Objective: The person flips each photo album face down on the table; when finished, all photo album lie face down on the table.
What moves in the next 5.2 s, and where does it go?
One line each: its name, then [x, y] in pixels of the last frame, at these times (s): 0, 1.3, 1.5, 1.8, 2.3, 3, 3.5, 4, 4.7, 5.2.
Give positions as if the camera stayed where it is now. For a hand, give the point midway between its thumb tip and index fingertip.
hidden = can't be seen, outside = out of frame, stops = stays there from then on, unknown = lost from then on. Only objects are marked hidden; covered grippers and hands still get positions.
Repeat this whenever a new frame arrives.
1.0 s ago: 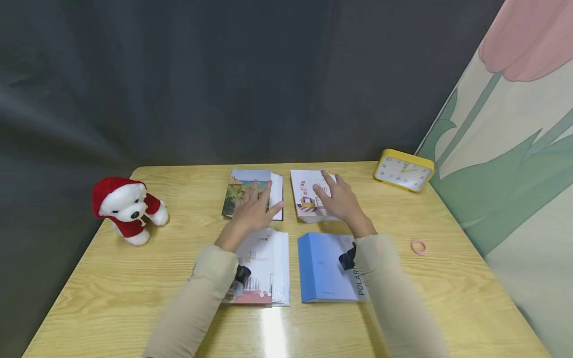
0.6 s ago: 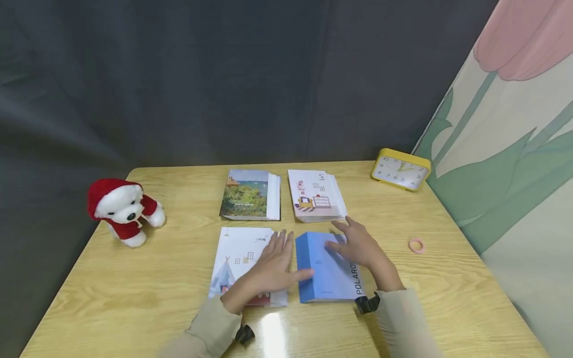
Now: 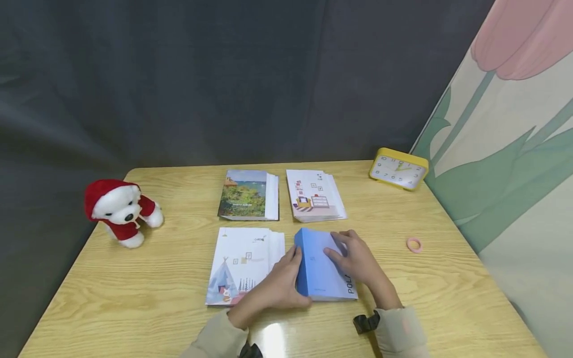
blue Polaroid photo album: [325, 265] [317, 254] [323, 253] [322, 254] [332, 251] [338, 261] stops
white photo album with teepee illustration: [247, 266] [247, 266] [247, 266] [247, 266] [247, 266] [247, 266] [247, 266] [247, 265] [248, 257] [254, 252]
left hand: [313, 271] [326, 258] [329, 253] [333, 267] [328, 264] [331, 271] [273, 259] [232, 281] [239, 265] [268, 274]
right hand: [335, 241] [331, 227] [335, 226] [334, 224] [350, 222] [360, 241] [313, 225] [274, 244] [274, 238] [277, 235]

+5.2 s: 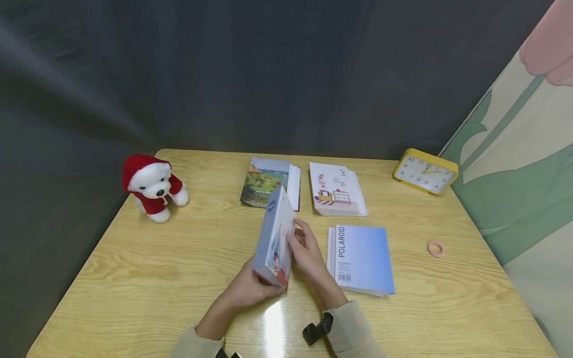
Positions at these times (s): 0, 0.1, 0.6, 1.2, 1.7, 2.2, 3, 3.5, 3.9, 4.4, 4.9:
white photo album with teepee illustration: [275, 239] [276, 239] [278, 240] [283, 244] [275, 253] stops
white and pink photo album with furniture illustration: [338, 189] [338, 189] [338, 189] [338, 189] [338, 189] [338, 189] [336, 186] [334, 180] [332, 177] [335, 176] [352, 180]
left hand: [287, 261] [288, 262] [287, 261] [277, 264] [276, 259] [314, 194] [328, 196] [334, 191] [335, 192] [339, 192] [348, 198]
right hand: [298, 226] [298, 227] [294, 212] [315, 228] [309, 236] [347, 177] [343, 178] [346, 171] [347, 168] [349, 157] [372, 160]

